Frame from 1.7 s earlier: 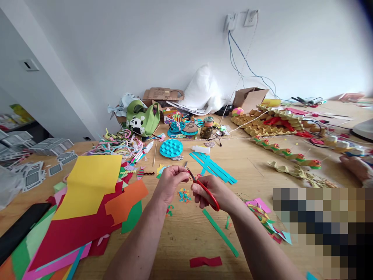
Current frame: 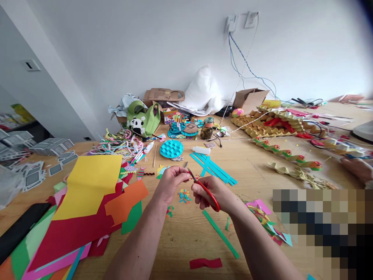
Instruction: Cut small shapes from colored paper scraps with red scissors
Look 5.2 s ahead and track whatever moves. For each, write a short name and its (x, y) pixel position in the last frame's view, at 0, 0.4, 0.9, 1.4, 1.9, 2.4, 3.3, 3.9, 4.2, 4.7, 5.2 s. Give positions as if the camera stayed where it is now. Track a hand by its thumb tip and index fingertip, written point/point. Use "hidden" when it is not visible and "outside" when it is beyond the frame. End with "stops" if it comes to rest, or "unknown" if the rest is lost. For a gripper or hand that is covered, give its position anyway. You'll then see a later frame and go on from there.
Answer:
left hand: (191, 175)/(190, 175) (191, 175)/(190, 175) (191, 176)/(190, 177) (191, 177)/(190, 177) (190, 176)/(190, 176) (190, 176)/(190, 177) (186, 170)/(185, 167) (193, 172)/(192, 175) stops

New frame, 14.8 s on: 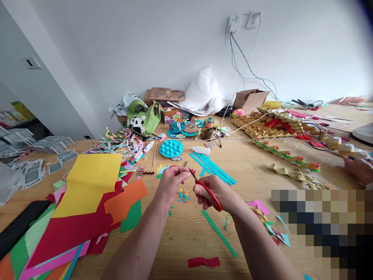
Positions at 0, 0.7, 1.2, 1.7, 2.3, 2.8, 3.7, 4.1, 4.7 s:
red-handled scissors: (205, 189) (206, 191) (206, 188) (205, 188) (205, 189) (206, 190) (214, 178) (214, 180) (267, 209)
small red paper piece: (191, 171) (191, 172) (192, 171) (191, 170) (191, 171) (189, 173) (190, 172) (197, 176) hidden
left hand: (191, 174)/(190, 174) (190, 174)/(189, 175) (191, 173)/(190, 174) (191, 173)/(190, 174) (189, 172)/(189, 173) (189, 173)/(188, 173) (190, 173)/(190, 173) (199, 178)/(196, 177) (197, 179)/(195, 179)
right hand: (189, 190)/(199, 197) (189, 192)/(199, 198) (190, 189)/(199, 197) (189, 189)/(198, 197) (189, 189)/(199, 197) (189, 191)/(200, 198) (195, 180)/(201, 179) (202, 179)/(203, 178) (256, 205)/(261, 210)

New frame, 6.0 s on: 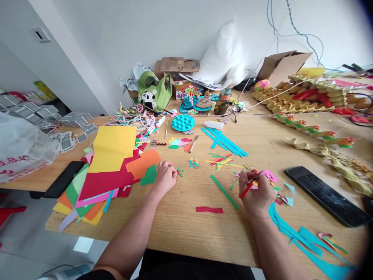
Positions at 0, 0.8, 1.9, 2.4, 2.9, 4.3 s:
red-handled scissors: (249, 185) (249, 184) (247, 184) (240, 181) (210, 177) (216, 176)
small red paper piece: hidden hidden hidden (181, 173) (194, 176) (200, 174)
left hand: (174, 173)/(176, 177) (177, 173)/(178, 176) (172, 172)/(174, 175) (183, 174)/(182, 175) (198, 178)/(194, 181) (203, 177)/(200, 179)
right hand: (243, 173)/(245, 178) (241, 173)/(243, 177) (239, 173)/(241, 177) (223, 174)/(225, 176) (197, 180)/(200, 176) (202, 178)/(206, 176)

